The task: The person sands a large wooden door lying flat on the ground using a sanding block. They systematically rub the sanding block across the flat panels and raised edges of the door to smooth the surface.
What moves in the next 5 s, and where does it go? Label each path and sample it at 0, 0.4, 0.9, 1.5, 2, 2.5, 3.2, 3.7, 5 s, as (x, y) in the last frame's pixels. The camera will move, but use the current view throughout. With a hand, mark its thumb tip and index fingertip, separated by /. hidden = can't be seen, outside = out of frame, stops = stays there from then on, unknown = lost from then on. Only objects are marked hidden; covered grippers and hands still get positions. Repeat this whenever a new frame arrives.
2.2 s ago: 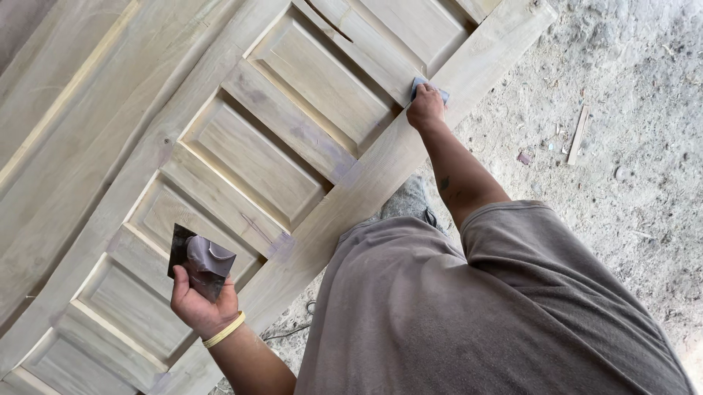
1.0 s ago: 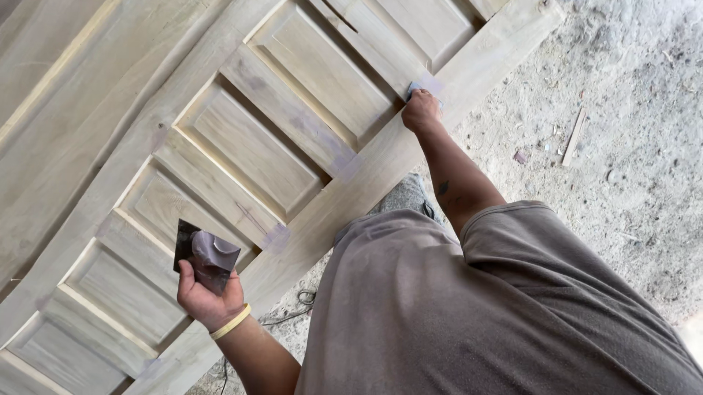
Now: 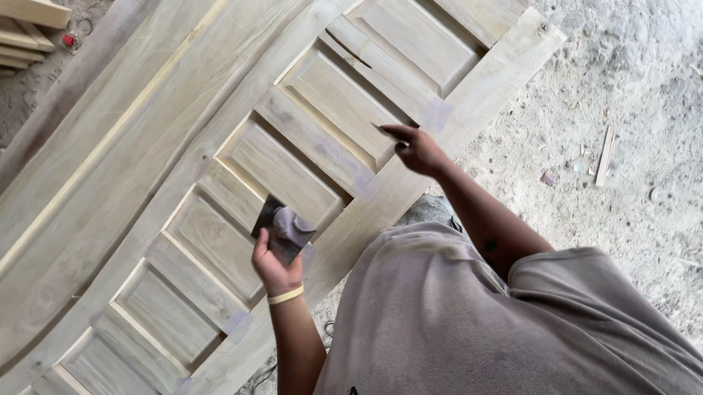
square metal plate with lilac putty: (283, 229) (307, 198) (369, 196) (517, 140) (571, 100) (566, 72) (550, 58) (481, 57) (452, 153)
small dark metal scraper blade: (391, 132) (343, 213) (441, 139) (585, 101) (614, 94) (605, 109) (624, 98) (587, 68) (470, 64)
left hand: (259, 230)/(271, 213) (287, 195)/(303, 180) (339, 173)/(362, 166) (516, 100)/(526, 108) (609, 53)/(583, 74) (584, 40)/(569, 57) (538, 41)/(571, 43) (465, 31)/(484, 26) (432, 159)/(417, 144)
right hand: (403, 147)/(384, 129) (349, 223)/(330, 217) (448, 112)/(452, 89) (580, 85)/(602, 63) (623, 65)/(643, 72) (604, 84)/(624, 88) (608, 114)/(639, 96) (569, 92)/(574, 73) (480, 67)/(455, 66)

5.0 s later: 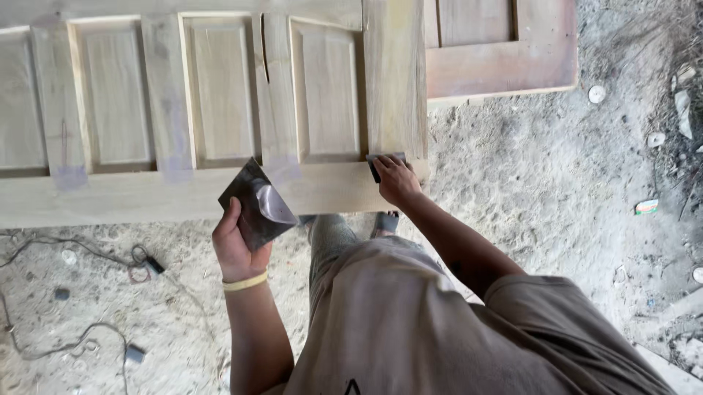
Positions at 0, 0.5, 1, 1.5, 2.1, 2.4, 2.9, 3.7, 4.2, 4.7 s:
square metal plate with lilac putty: (257, 204) (258, 204) (260, 205) (262, 219) (307, 235) (309, 249) (337, 323) (438, 329) (427, 308) (427, 251)
small dark metal scraper blade: (384, 166) (384, 168) (411, 163) (409, 157) (354, 229) (369, 254) (418, 127) (372, 142) (405, 142) (467, 219)
left hand: (232, 192)/(244, 172) (232, 197)/(244, 179) (233, 202)/(244, 185) (237, 216)/(248, 196) (286, 229)/(296, 210) (291, 247)/(292, 232) (324, 342)/(320, 321) (436, 352)/(418, 336) (423, 330)/(409, 313) (417, 266)/(412, 249)
right hand: (386, 175)/(375, 156) (384, 173)/(372, 152) (409, 174)/(399, 152) (417, 158)/(396, 146) (361, 251)/(340, 229) (394, 282)/(363, 272) (434, 137)/(407, 136) (380, 140)/(363, 149) (418, 141)/(400, 151) (468, 213)/(459, 229)

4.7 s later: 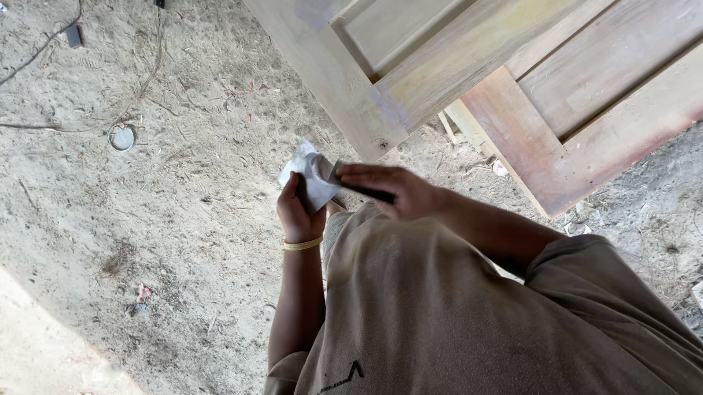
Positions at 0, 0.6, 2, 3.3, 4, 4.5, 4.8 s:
square metal plate with lilac putty: (311, 178) (247, 154) (220, 163) (253, 136) (236, 152) (231, 158) (243, 156)
small dark metal scraper blade: (357, 183) (365, 168) (441, 122) (355, 171) (450, 107) (482, 86) (455, 86)
left hand: (290, 174)/(305, 162) (225, 147)/(240, 133) (196, 157)/(213, 146) (228, 127)/(238, 113) (209, 141)/(226, 131) (207, 146)/(226, 134) (218, 150)/(236, 136)
right hand: (364, 185)/(341, 177) (370, 180)/(345, 168) (448, 141)/(440, 119) (359, 185)/(338, 167) (454, 130)/(445, 109) (482, 104)/(484, 88) (453, 100)/(461, 100)

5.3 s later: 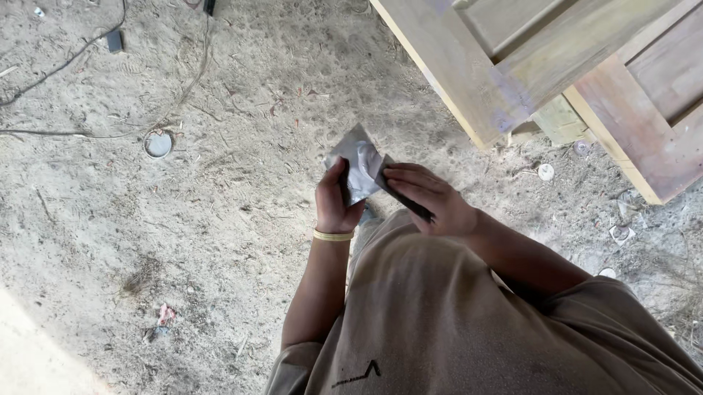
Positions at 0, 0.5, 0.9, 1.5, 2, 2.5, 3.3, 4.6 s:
square metal plate with lilac putty: (356, 166) (350, 159) (279, 137) outside outside outside outside outside
small dark metal scraper blade: (400, 188) (410, 188) (491, 88) (475, 58) (519, 44) (537, 58) (510, 57) outside
left hand: (340, 158)/(357, 148) (337, 151)/(337, 139) (259, 134)/(270, 118) outside outside outside outside outside
right hand: (400, 200)/(388, 182) (419, 218)/(395, 192) (483, 105)/(490, 77) (472, 77)/(473, 59) (522, 53)/(522, 35) (533, 67)/(535, 49) (505, 60)/(498, 73) outside

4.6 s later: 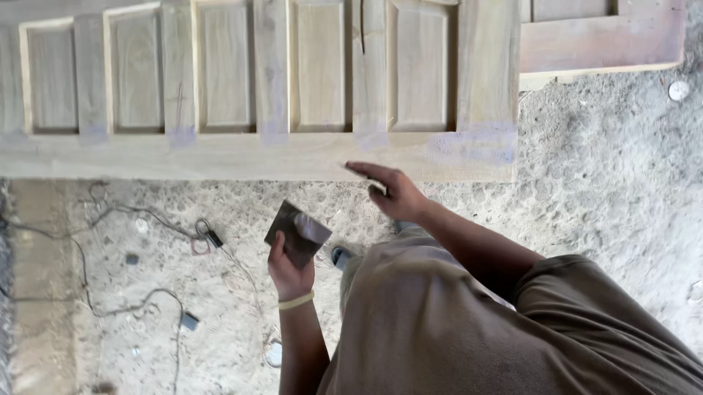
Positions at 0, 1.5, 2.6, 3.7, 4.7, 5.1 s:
square metal plate with lilac putty: (298, 233) (248, 172) (204, 157) (192, 208) (173, 275) (174, 273)
small dark metal scraper blade: (361, 172) (304, 151) (271, 161) (362, 10) (352, 26) (364, 17)
left hand: (277, 231)/(285, 212) (238, 145)/(255, 150) (180, 146)/(203, 132) (168, 212)/(177, 194) (153, 273)/(165, 258) (155, 269)/(167, 254)
right hand: (378, 188)/(354, 163) (257, 151)/(289, 134) (244, 181)/(216, 171) (366, 15)/(353, 3) (360, 31)/(353, 27) (366, 20)/(366, 18)

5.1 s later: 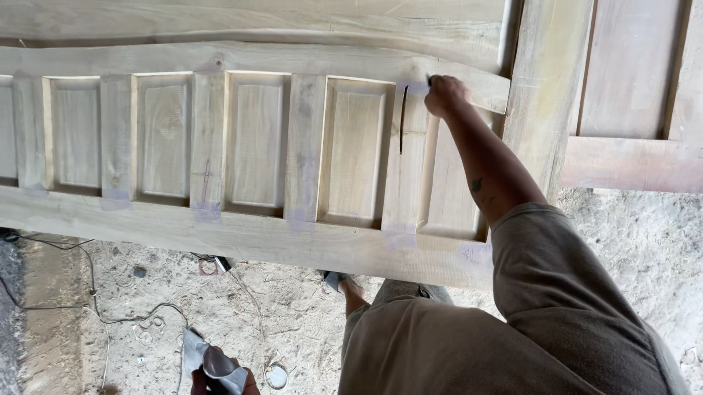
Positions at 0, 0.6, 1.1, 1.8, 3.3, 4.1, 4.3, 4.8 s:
square metal plate with lilac putty: (213, 363) (219, 349) (237, 316) (284, 258) (303, 273) (301, 248) (296, 253) (291, 260)
small dark metal scraper blade: (432, 81) (419, 109) (407, 137) (363, 268) (489, 196) (489, 196) (489, 196) (483, 186)
left hand: (195, 361)/(207, 340) (199, 341)/(212, 319) (213, 314)/(226, 290) (271, 244)/(290, 242) (286, 267)/(294, 248) (283, 244)/(294, 230) (278, 246)/(292, 233) (268, 246)/(289, 235)
right hand: (436, 94)/(435, 88) (383, 104)/(385, 103) (418, 162)/(411, 156) (338, 318)/(329, 304) (507, 133)/(505, 129) (560, 243)/(594, 247) (470, 230)/(506, 211) (505, 203)/(501, 201)

